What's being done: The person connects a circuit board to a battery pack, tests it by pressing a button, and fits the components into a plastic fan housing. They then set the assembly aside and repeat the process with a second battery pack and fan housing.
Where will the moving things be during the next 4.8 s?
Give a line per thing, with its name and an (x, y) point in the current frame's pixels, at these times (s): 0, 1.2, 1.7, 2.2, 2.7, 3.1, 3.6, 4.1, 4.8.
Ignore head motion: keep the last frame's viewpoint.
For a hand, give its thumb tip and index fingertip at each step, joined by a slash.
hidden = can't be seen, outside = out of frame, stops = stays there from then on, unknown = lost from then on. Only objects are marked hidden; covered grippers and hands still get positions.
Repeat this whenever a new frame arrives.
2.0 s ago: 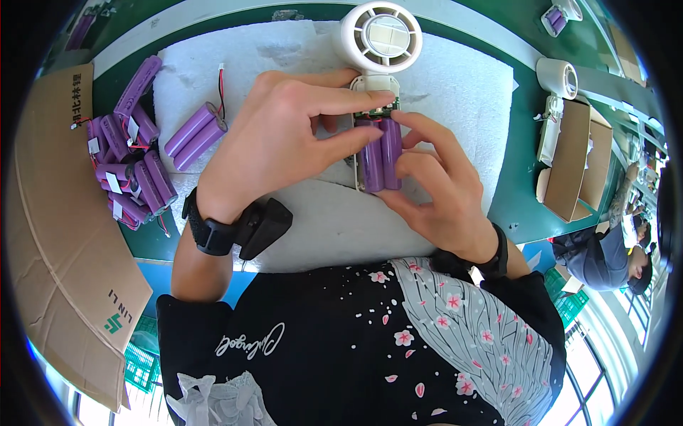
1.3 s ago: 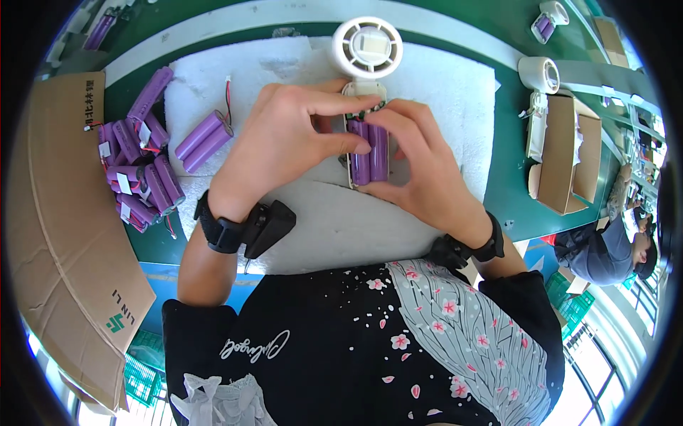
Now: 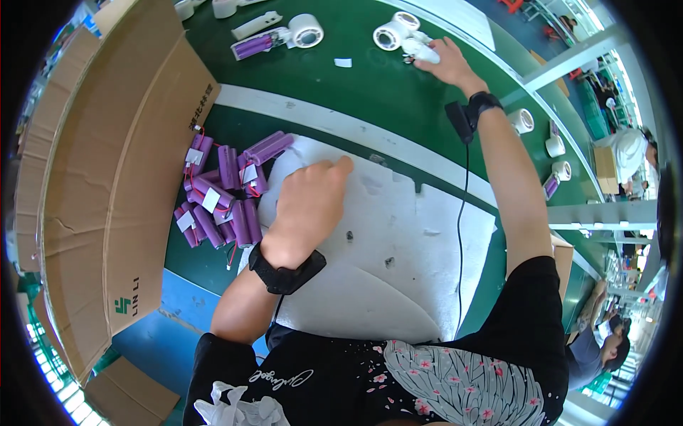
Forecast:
white handheld fan housing: (406, 44) (468, 137) (498, 227) (413, 239) (409, 243) stops
purple battery pack: hidden (308, 201) (417, 224) (417, 224) (420, 269) (437, 276) (426, 278) (417, 275) (426, 277)
white handheld fan housing: (417, 35) (481, 144) (517, 226) (506, 224) stops
left hand: (334, 190)/(340, 173) (355, 212)/(367, 209) (392, 193)/(400, 181) (402, 205)/(411, 195) (417, 248)/(422, 233) (414, 243)/(413, 225) (379, 265)/(386, 254) (370, 262)/(386, 253) (376, 269)/(388, 262)
right hand: (422, 57)/(432, 42) (479, 153)/(467, 160) (513, 248)/(510, 245) (408, 293)/(415, 251) (408, 305)/(430, 249) (408, 281)/(425, 259) (400, 269)/(417, 260) (394, 270)/(402, 259) (395, 278)/(403, 257)

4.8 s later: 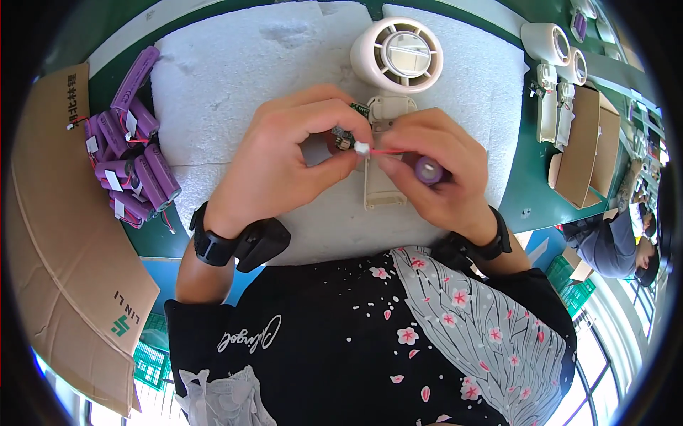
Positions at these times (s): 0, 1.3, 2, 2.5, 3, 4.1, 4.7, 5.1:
purple battery pack: (430, 169) (433, 155) (438, 153) (431, 150) (425, 152) (442, 158) (438, 162) (441, 151)
small green circuit board: (348, 128) (360, 129) (386, 128) (395, 125) (394, 126) (390, 135) stops
left hand: (349, 161)/(361, 148) (356, 162)/(364, 119) (347, 148)/(385, 110) (348, 142)/(374, 114) (351, 141)/(377, 119) (368, 157)/(382, 115) (369, 151)/(374, 119) (365, 149)/(393, 123)
right hand: (383, 167)/(385, 135) (386, 154)/(391, 143) (393, 149)/(401, 119) (390, 142)/(399, 102) (390, 143)/(389, 107) (401, 145)/(402, 117) (401, 144)/(399, 121) (396, 139)/(409, 112)

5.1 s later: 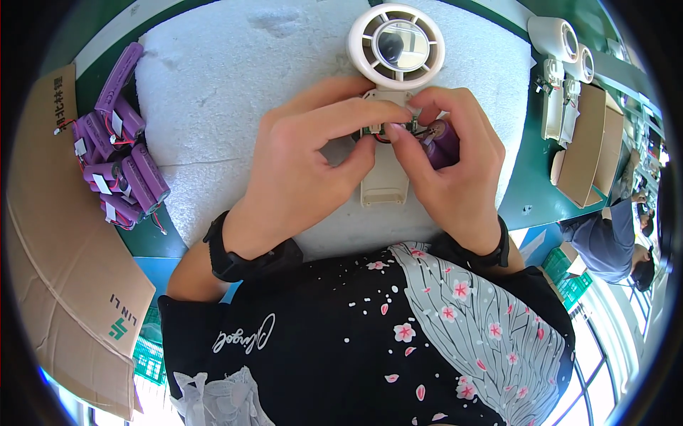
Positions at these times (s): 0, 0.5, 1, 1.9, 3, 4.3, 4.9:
white handheld fan housing: (388, 99) (383, 93) (372, 86) (376, 87) (360, 87) (380, 88) (383, 89)
purple battery pack: (442, 144) (441, 172) (430, 138) (429, 138) (423, 135) (398, 191) (388, 173)
small green circuit board: (387, 128) (383, 122) (386, 113) (390, 115) (371, 112) (396, 115) (397, 122)
left hand: (362, 140)/(392, 113) (351, 134)/(391, 105) (340, 123)/(386, 99) (341, 124)/(388, 101) (338, 125)/(378, 98) (362, 138)/(392, 100) (359, 134)/(397, 103)
right hand: (394, 130)/(408, 103) (420, 191)/(415, 119) (453, 151)/(456, 127) (447, 163)/(447, 151) (476, 161)/(491, 119) (410, 226)/(397, 147) (401, 204)/(400, 160)

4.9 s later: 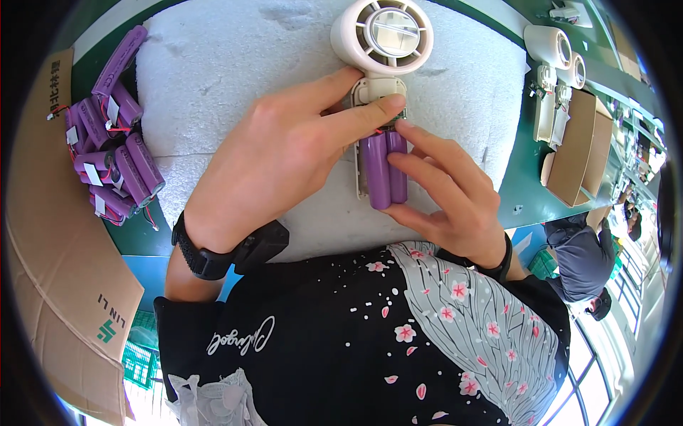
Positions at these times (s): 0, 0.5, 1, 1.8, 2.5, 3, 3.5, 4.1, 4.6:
purple battery pack: (385, 168) (383, 159) (379, 156) (384, 167) outside outside outside hidden hidden
small green circuit board: (393, 119) (390, 115) (387, 111) (366, 112) hidden hidden hidden hidden hidden
white handheld fan housing: (546, 73) (546, 73) (546, 73) (546, 73) (535, 70) (533, 80) (422, 126) (421, 135) (421, 135)
purple battery pack: (121, 60) (121, 60) (121, 60) (121, 60) (121, 60) (121, 60) (114, 65) (466, 202) (471, 197)
small green circuit board: hidden hidden hidden hidden hidden hidden (392, 155) (391, 165) (389, 177)
left hand: (355, 132)/(394, 101) (358, 138)/(397, 100) (359, 160)/(396, 97) (353, 158)/(372, 98) (333, 127)/(353, 78) (212, 65)/(197, 18) (118, 80)/(108, 60) (429, 207)/(447, 170) (394, 198)/(415, 175)
right hand: (394, 204)/(395, 157) (390, 193)/(396, 167) (383, 188)/(390, 149) (365, 187)/(368, 130) (530, 91)/(552, 73) (527, 108)/(535, 88) (418, 181)/(434, 141) (438, 224)/(454, 161) (430, 214)/(443, 189)

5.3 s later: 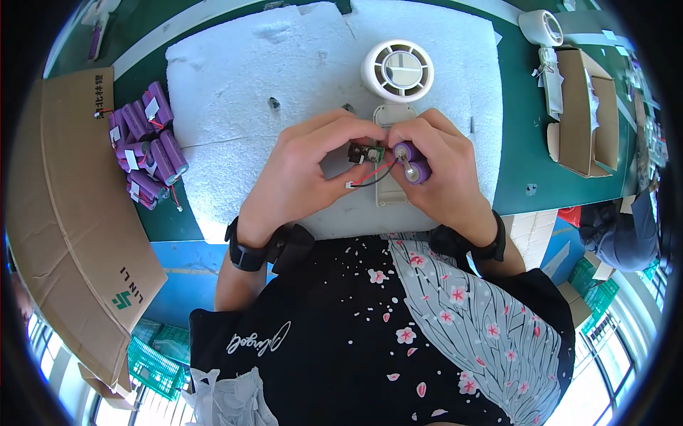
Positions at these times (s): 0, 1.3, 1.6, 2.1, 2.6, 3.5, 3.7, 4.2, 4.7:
purple battery pack: (411, 162) (441, 148) (437, 149) (438, 144) (433, 146) (427, 148) (429, 147) (431, 150) (435, 149)
small green circuit board: (366, 153) (355, 125) (353, 125) (361, 134) (371, 128) (389, 126) (391, 126) (396, 127) (400, 125)
left hand: (360, 168)/(378, 141) (367, 155)/(375, 133) (369, 152)/(374, 135) (364, 154)/(374, 124) (362, 155)/(371, 121) (367, 149)/(381, 112) (365, 146)/(377, 119) stops
right hand: (396, 159)/(396, 144) (398, 157)/(394, 142) (397, 152)/(395, 139) (396, 151)/(392, 134) (395, 152)/(395, 139) (393, 147)/(394, 110) (392, 147)/(395, 108) (393, 146)/(396, 111) (397, 141)/(404, 110)

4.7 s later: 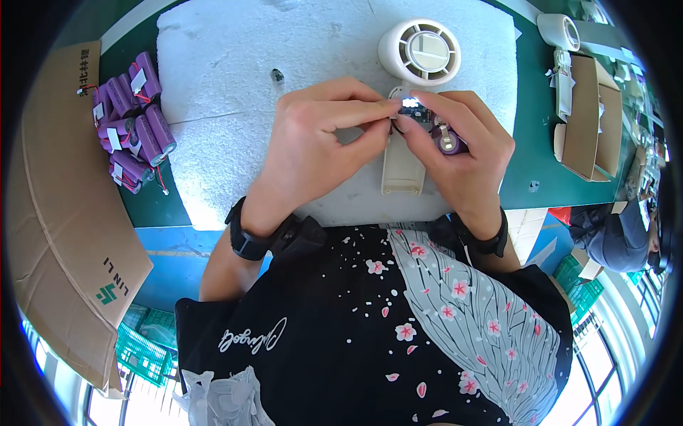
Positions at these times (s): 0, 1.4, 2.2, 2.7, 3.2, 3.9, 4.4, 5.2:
purple battery pack: (450, 140) (451, 144) (465, 141) (454, 134) (454, 133) (455, 135) (444, 135) (461, 174)
small green circuit board: (413, 111) (408, 115) (408, 119) (406, 118) (406, 117) (404, 118) (399, 110) (410, 105)
white adhesive backing paper: hidden hidden (471, 143) (463, 134) (460, 134) (485, 132) hidden hidden
left hand: (375, 126)/(394, 104) (390, 139)/(401, 102) (387, 133)/(416, 113) (385, 132)/(411, 112) (387, 131)/(412, 111) (384, 131)/(409, 111) (378, 123)/(406, 102) (391, 127)/(409, 103)
right hand: (407, 127)/(419, 95) (414, 126)/(422, 107) (461, 162)/(460, 109) (461, 151)/(466, 139) (462, 146)/(468, 138) (505, 133)/(508, 127) (439, 150)/(440, 104) (470, 226)/(439, 120)

